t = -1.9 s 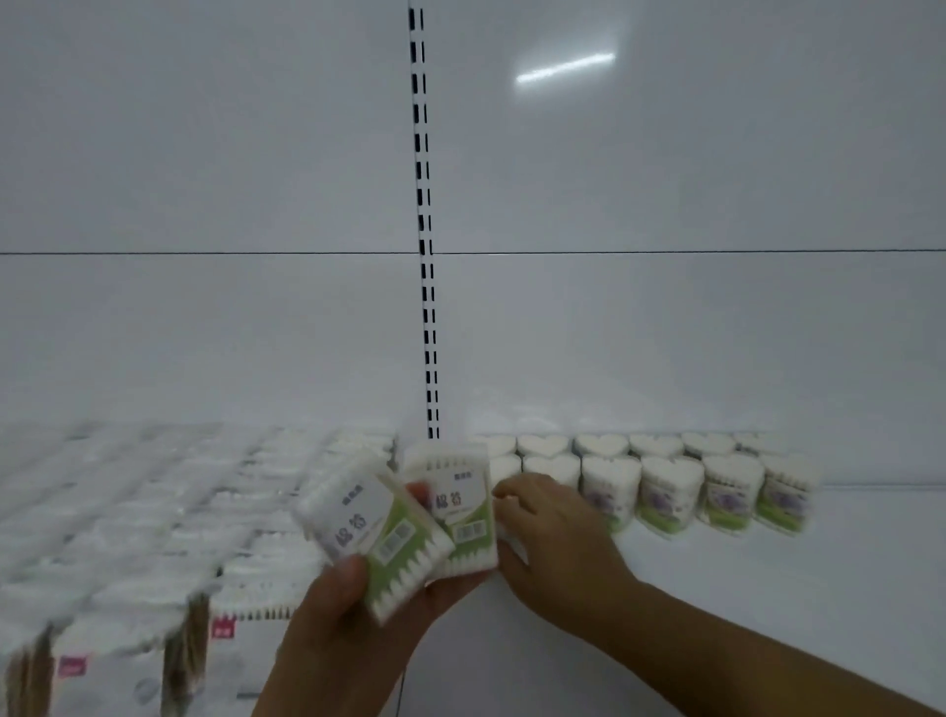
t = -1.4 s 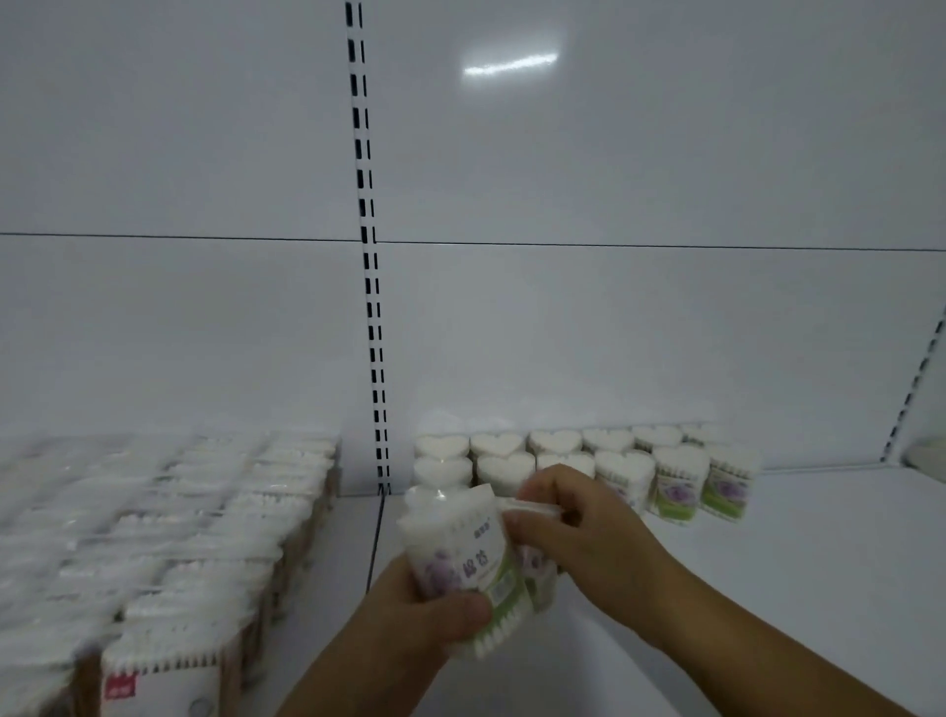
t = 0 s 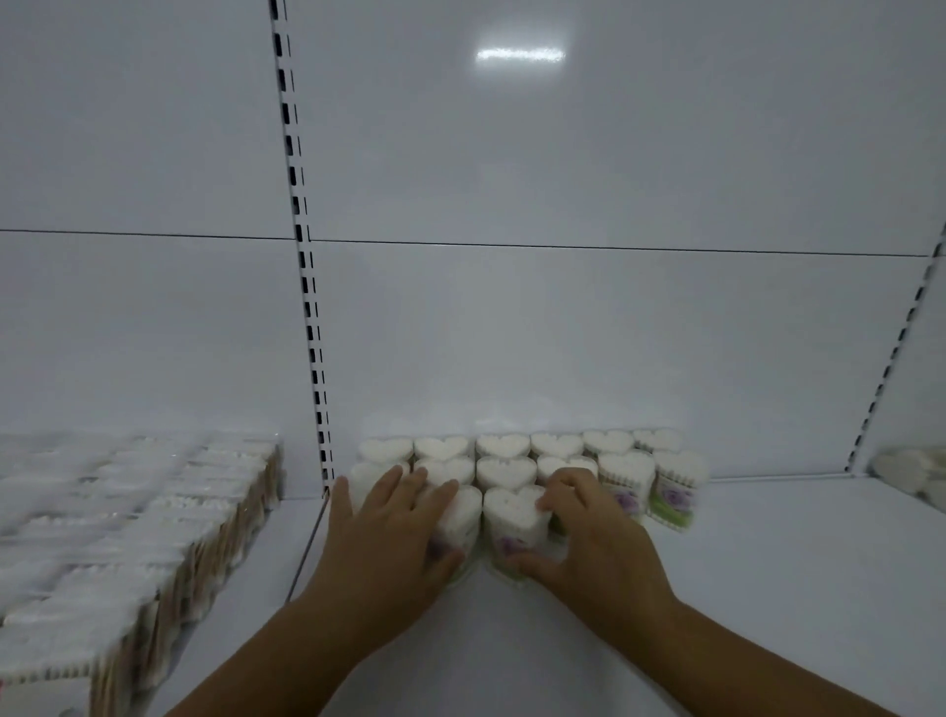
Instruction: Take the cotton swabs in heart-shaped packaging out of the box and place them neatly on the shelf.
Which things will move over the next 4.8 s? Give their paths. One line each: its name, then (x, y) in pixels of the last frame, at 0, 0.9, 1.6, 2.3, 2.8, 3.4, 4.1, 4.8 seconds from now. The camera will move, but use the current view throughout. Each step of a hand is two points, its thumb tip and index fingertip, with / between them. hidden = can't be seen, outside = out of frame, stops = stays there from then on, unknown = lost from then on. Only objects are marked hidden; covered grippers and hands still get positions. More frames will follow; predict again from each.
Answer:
heart-shaped cotton swab tub: (516, 529) hidden hidden hidden hidden hidden hidden (475, 520)
left hand: (463, 534)/(453, 461) outside outside outside outside outside outside outside
right hand: (503, 560)/(540, 525) outside outside outside outside outside outside outside

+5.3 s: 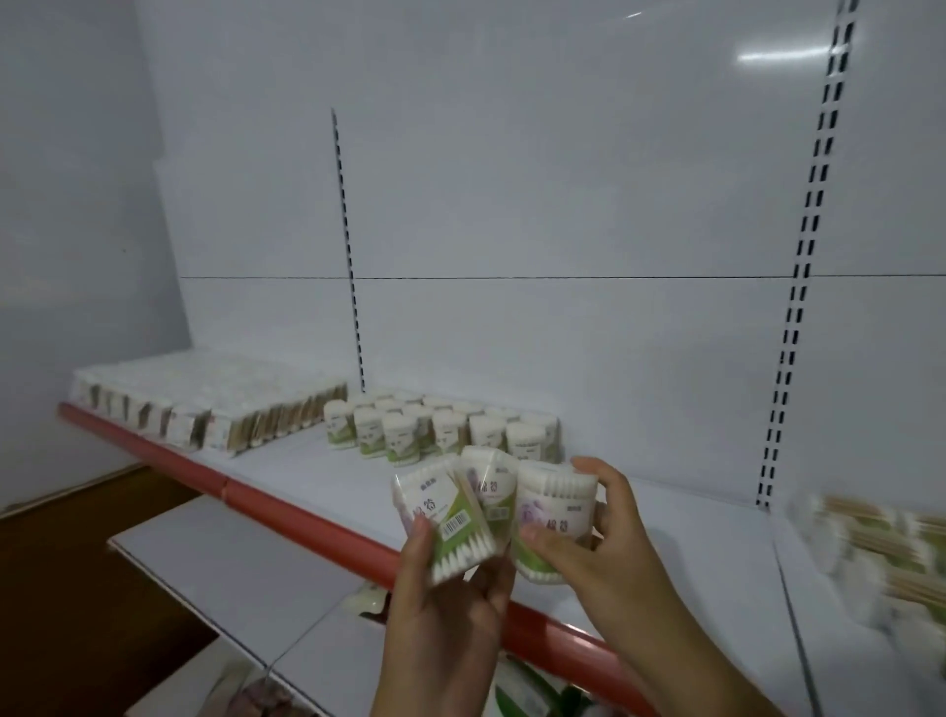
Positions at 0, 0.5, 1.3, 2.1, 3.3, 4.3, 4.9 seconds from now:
heart-shaped cotton swab tub: (442, 517) (306, 401) (354, 373) (411, 385) hidden hidden hidden
heart-shaped cotton swab tub: (489, 495) (342, 380) (382, 364) (423, 418) hidden hidden hidden
heart-shaped cotton swab tub: (554, 519) (430, 432) hidden (392, 422) hidden hidden hidden
left hand: (445, 515)/(474, 480) (298, 390)/(330, 376) (337, 367)/(388, 360) (415, 393)/(429, 379) (726, 439)/(742, 413) outside outside
right hand: (517, 537)/(560, 462) (417, 444)/(442, 403) (402, 350)/(431, 356) (455, 377)/(471, 376) (818, 512)/(884, 460) unknown

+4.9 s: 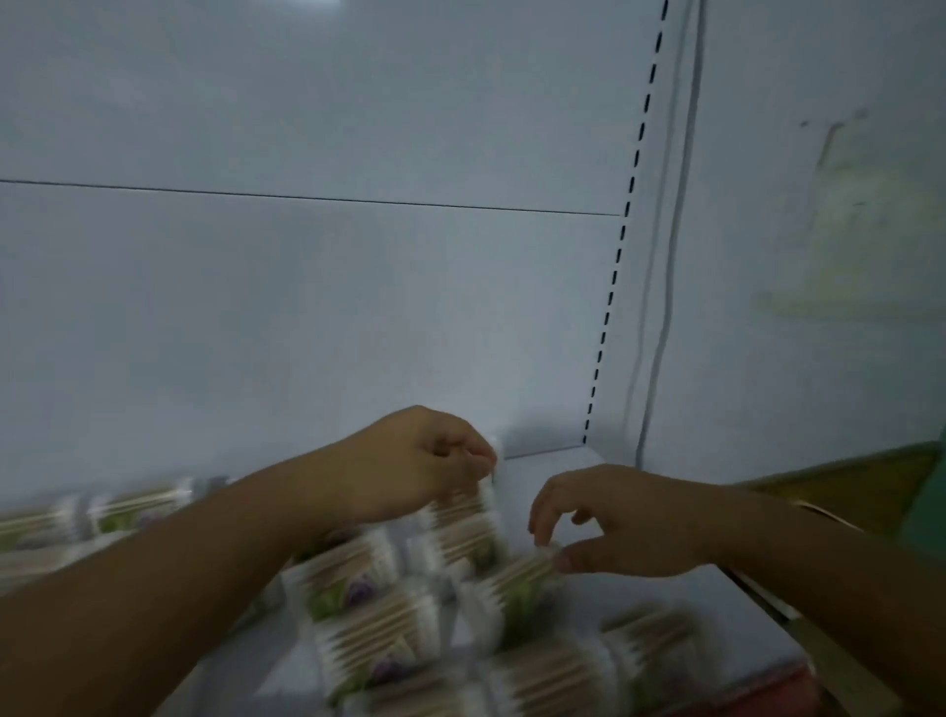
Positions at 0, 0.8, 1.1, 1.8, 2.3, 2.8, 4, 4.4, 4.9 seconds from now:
heart-shaped cotton swab tub: (470, 476) (409, 436) (416, 440) (487, 447) (281, 518) outside hidden hidden hidden
heart-shaped cotton swab tub: (513, 597) (468, 552) (472, 495) (538, 441) (390, 481) (171, 541) hidden hidden hidden
heart-shaped cotton swab tub: hidden (520, 477) (520, 477) (520, 477) (479, 489) (377, 522) hidden hidden hidden
left hand: (493, 456)/(497, 470) (457, 465)/(432, 435) (477, 466)/(426, 422) (528, 462)/(498, 409) unknown
right hand: (539, 556)/(523, 542) (474, 544)/(457, 507) (479, 497)/(472, 493) (484, 459)/(478, 443) (468, 521)/(461, 460) (344, 393)/(354, 448) unknown

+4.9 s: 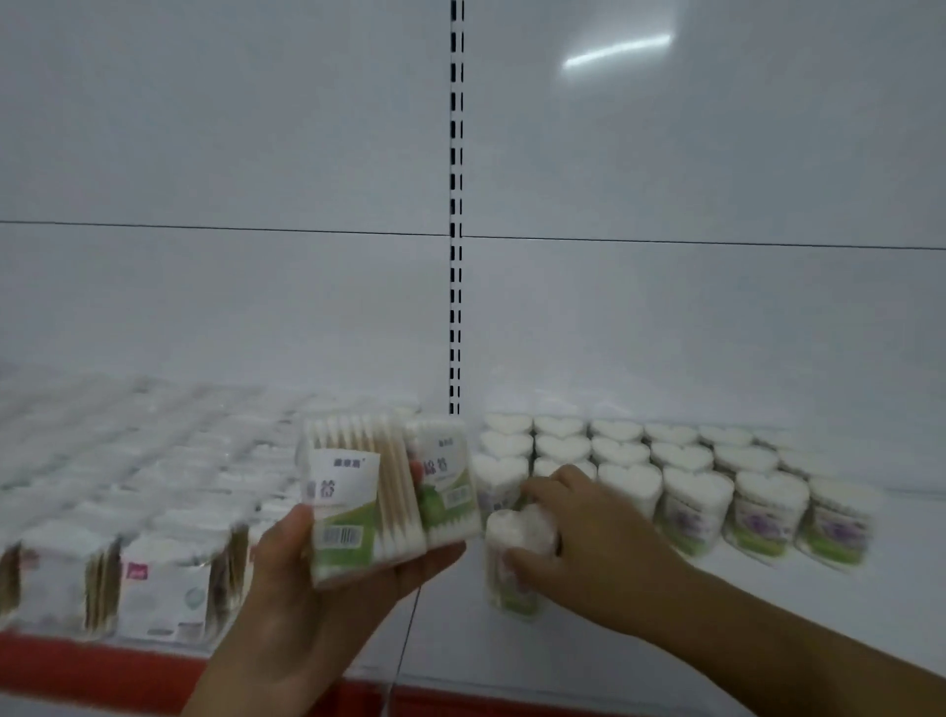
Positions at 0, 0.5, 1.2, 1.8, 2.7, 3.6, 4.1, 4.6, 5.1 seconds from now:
heart-shaped cotton swab tub: (446, 552) (396, 504) (450, 506) (675, 526) hidden hidden hidden hidden hidden
heart-shaped cotton swab tub: (529, 527) (475, 494) (564, 541) (564, 524) stops
heart-shaped cotton swab tub: (519, 559) (506, 514) stops
right hand: (501, 548)/(513, 500) (512, 464)/(511, 445) (565, 542)/(588, 522) (673, 542)/(694, 479) (943, 543)/(920, 474) outside outside outside outside

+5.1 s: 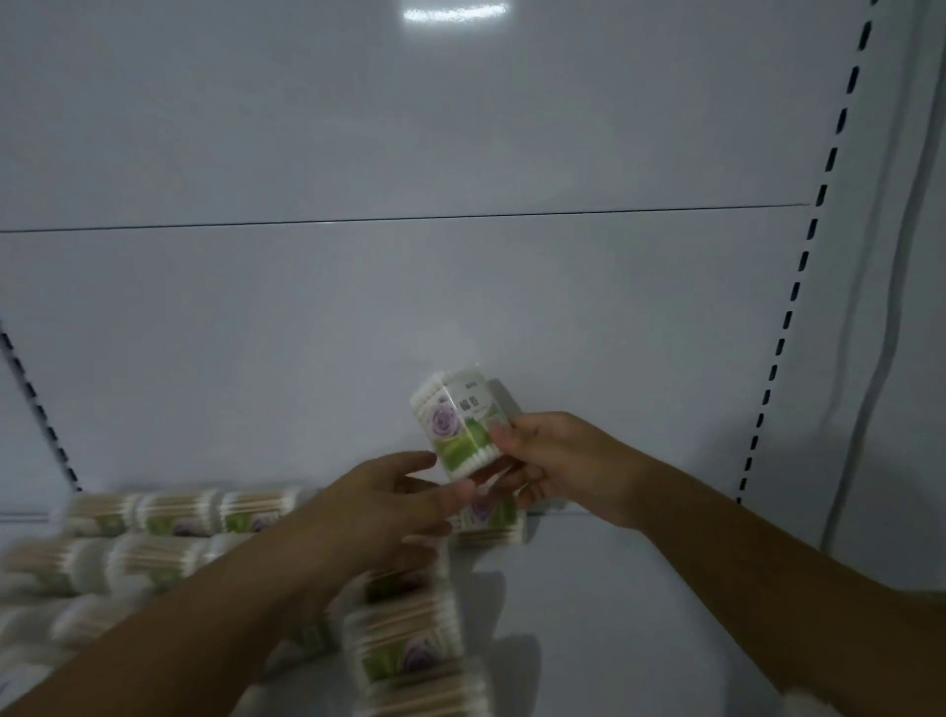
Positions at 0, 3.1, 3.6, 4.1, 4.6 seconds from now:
heart-shaped cotton swab tub: (463, 423) hidden hidden outside outside
heart-shaped cotton swab tub: (488, 517) hidden hidden outside outside

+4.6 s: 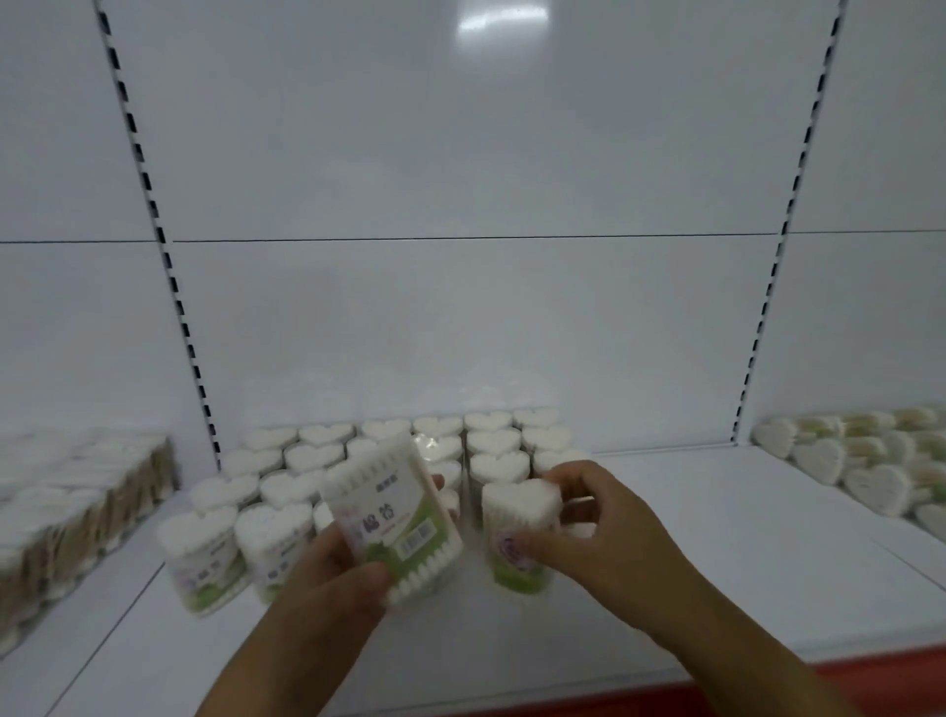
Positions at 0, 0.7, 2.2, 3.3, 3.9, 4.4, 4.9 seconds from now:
heart-shaped cotton swab tub: (392, 519) (589, 510) hidden hidden hidden hidden hidden
heart-shaped cotton swab tub: (520, 535) (512, 502) hidden hidden hidden hidden hidden
left hand: (411, 628)/(438, 502) (621, 584)/(583, 470) outside outside outside outside outside
right hand: (516, 549)/(530, 489) (586, 524)/(593, 444) outside outside outside outside outside

